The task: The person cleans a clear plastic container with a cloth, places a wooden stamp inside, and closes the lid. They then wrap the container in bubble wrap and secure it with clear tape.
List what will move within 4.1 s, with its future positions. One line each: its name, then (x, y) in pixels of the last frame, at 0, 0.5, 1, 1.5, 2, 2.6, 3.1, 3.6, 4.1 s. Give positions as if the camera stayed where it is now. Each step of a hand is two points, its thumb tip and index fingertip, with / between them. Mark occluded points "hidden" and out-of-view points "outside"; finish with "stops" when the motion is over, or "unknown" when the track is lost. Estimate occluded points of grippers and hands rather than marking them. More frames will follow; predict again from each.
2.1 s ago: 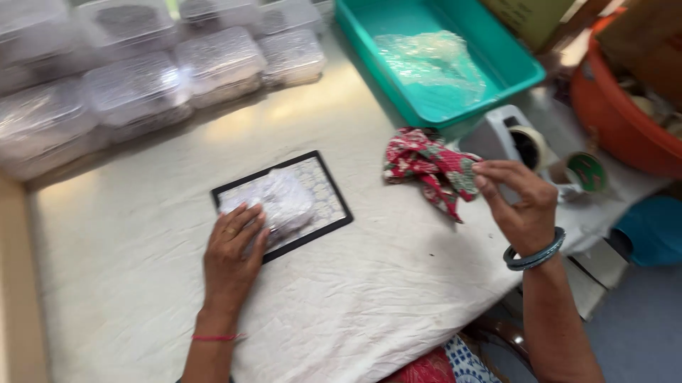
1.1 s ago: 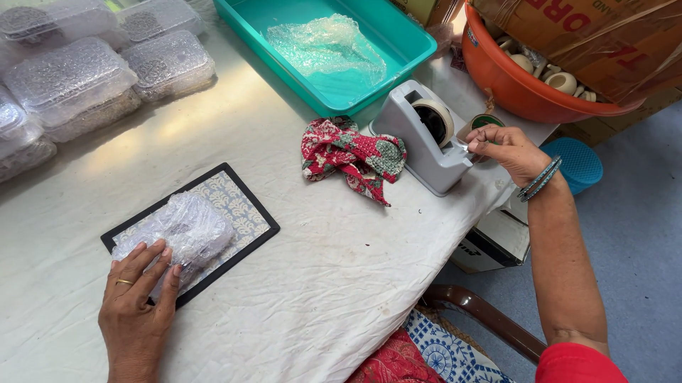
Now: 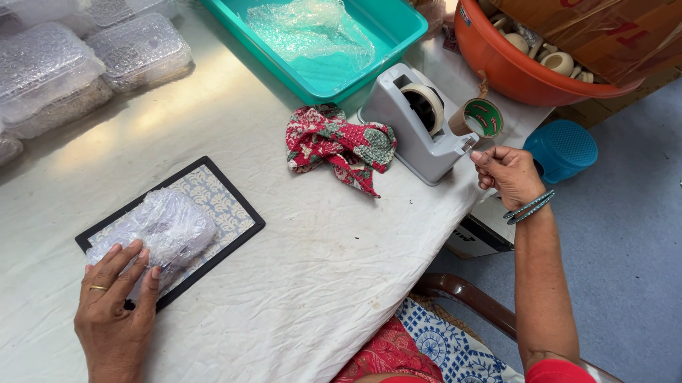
bubble-wrapped clear plastic container: (153, 237) (134, 248) (125, 253) (129, 246) (132, 248) (135, 253) (140, 253) (137, 251) (148, 248)
strip of clear tape: (470, 150) (333, 184) (129, 234) (144, 225) (136, 228) (155, 226) (158, 233) (161, 239) hidden
left hand: (158, 269)/(151, 257) (142, 273)/(132, 259) (148, 274)/(137, 260) (157, 266)/(145, 252) stops
right hand: (475, 154)/(478, 163) (445, 133)/(453, 141) (124, 231)/(149, 234) (134, 219)/(158, 220) (120, 219)/(144, 221) (147, 222)/(167, 220) (145, 225)/(152, 212) (156, 234)/(167, 222) (186, 221)/(195, 211)

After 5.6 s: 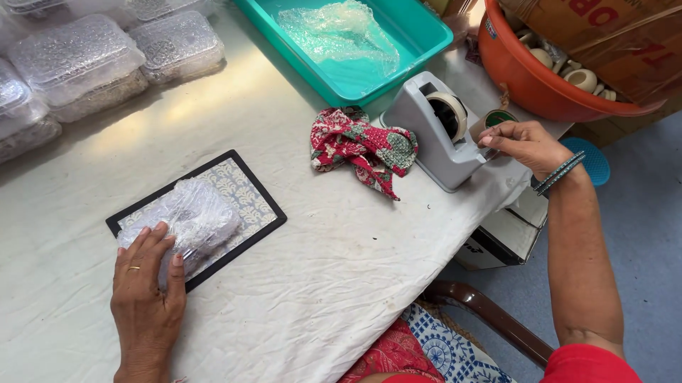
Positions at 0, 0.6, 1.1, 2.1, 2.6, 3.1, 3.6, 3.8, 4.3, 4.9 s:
bubble-wrapped clear plastic container: (179, 226) (179, 227) (182, 225) (157, 237) (160, 234) (158, 232) (165, 228) stops
strip of clear tape: (476, 141) (488, 139) (495, 176) (206, 249) (185, 260) (170, 268) (173, 261) (173, 261) (172, 260) hidden
left hand: (177, 255)/(173, 239) (172, 256)/(160, 232) (175, 254)/(161, 230) (155, 256)/(140, 233) (151, 269)/(125, 215) (176, 254)/(120, 214) (170, 256)/(144, 216) (174, 276)/(156, 223) (185, 267)/(160, 224) (184, 265)/(158, 224)
right hand: (488, 139)/(482, 138) (502, 139)/(500, 144) (498, 170)/(497, 171) (227, 259)/(228, 245) (204, 263)/(204, 249) (189, 283)/(187, 273) (183, 270)/(188, 264) (185, 268)/(183, 266) (216, 267)/(194, 264) (210, 270)/(192, 271)

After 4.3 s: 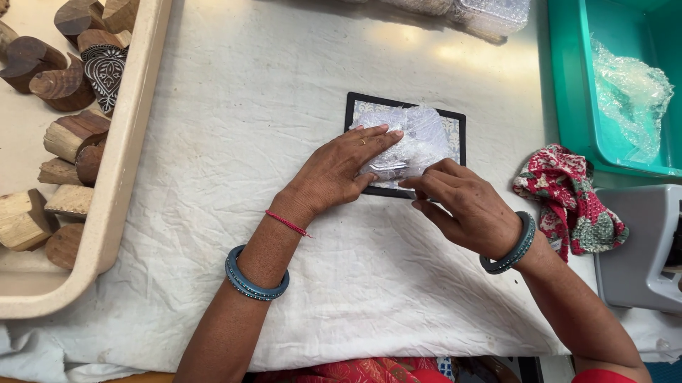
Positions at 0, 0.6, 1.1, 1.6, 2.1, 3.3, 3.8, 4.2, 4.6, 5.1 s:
bubble-wrapped clear plastic container: (401, 143) (399, 142) (397, 143) (391, 143) (391, 145) (388, 144) (387, 143) (385, 143) (391, 144) (393, 140)
left hand: (376, 178)/(400, 134) (376, 177)/(400, 133) (375, 177)/(397, 134) (372, 174)/(395, 134) (371, 174)/(395, 133) (374, 177)/(393, 132) (379, 188)/(391, 132) (386, 185)/(389, 131) (378, 172)/(391, 129) (375, 177)/(385, 152)
right hand: (417, 204)/(405, 187) (403, 200)/(391, 189) (402, 199)/(394, 189) (391, 184)/(392, 172) (405, 184)/(403, 172) (390, 190)/(389, 184) (383, 175)/(391, 172) (383, 174)/(390, 168) (395, 177)/(398, 165) (401, 180)/(402, 172)

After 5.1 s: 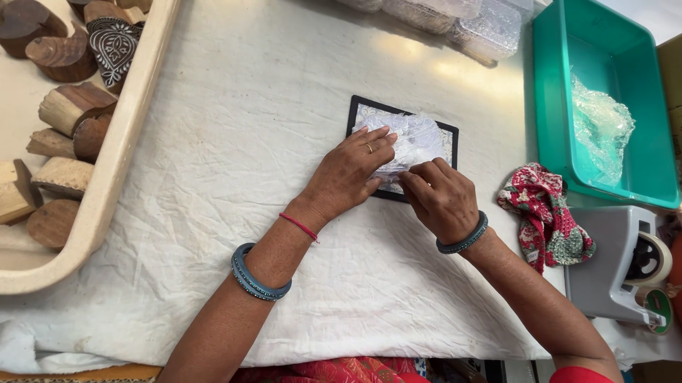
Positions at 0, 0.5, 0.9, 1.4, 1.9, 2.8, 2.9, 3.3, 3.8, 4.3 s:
bubble-wrapped clear plastic container: (399, 146) (402, 149) (407, 148) (400, 147) (398, 154) (411, 141) (420, 136) (415, 143) (409, 147) (422, 149)
left hand: (378, 180)/(390, 156) (382, 179)/(393, 172) (383, 181)/(393, 177) (381, 181)/(385, 181) (376, 184)/(400, 141) (383, 128)/(374, 98) (383, 123)/(379, 96) (367, 112)/(369, 93) (399, 125)/(389, 91) (354, 127)/(348, 101)
right hand: (403, 185)/(405, 177) (402, 183)/(402, 175) (401, 183)/(404, 176) (395, 173)/(397, 170) (389, 167)/(403, 139) (435, 159)/(448, 124) (441, 158)/(454, 126) (454, 175)/(465, 131) (422, 183)/(442, 121) (431, 188)/(466, 121)

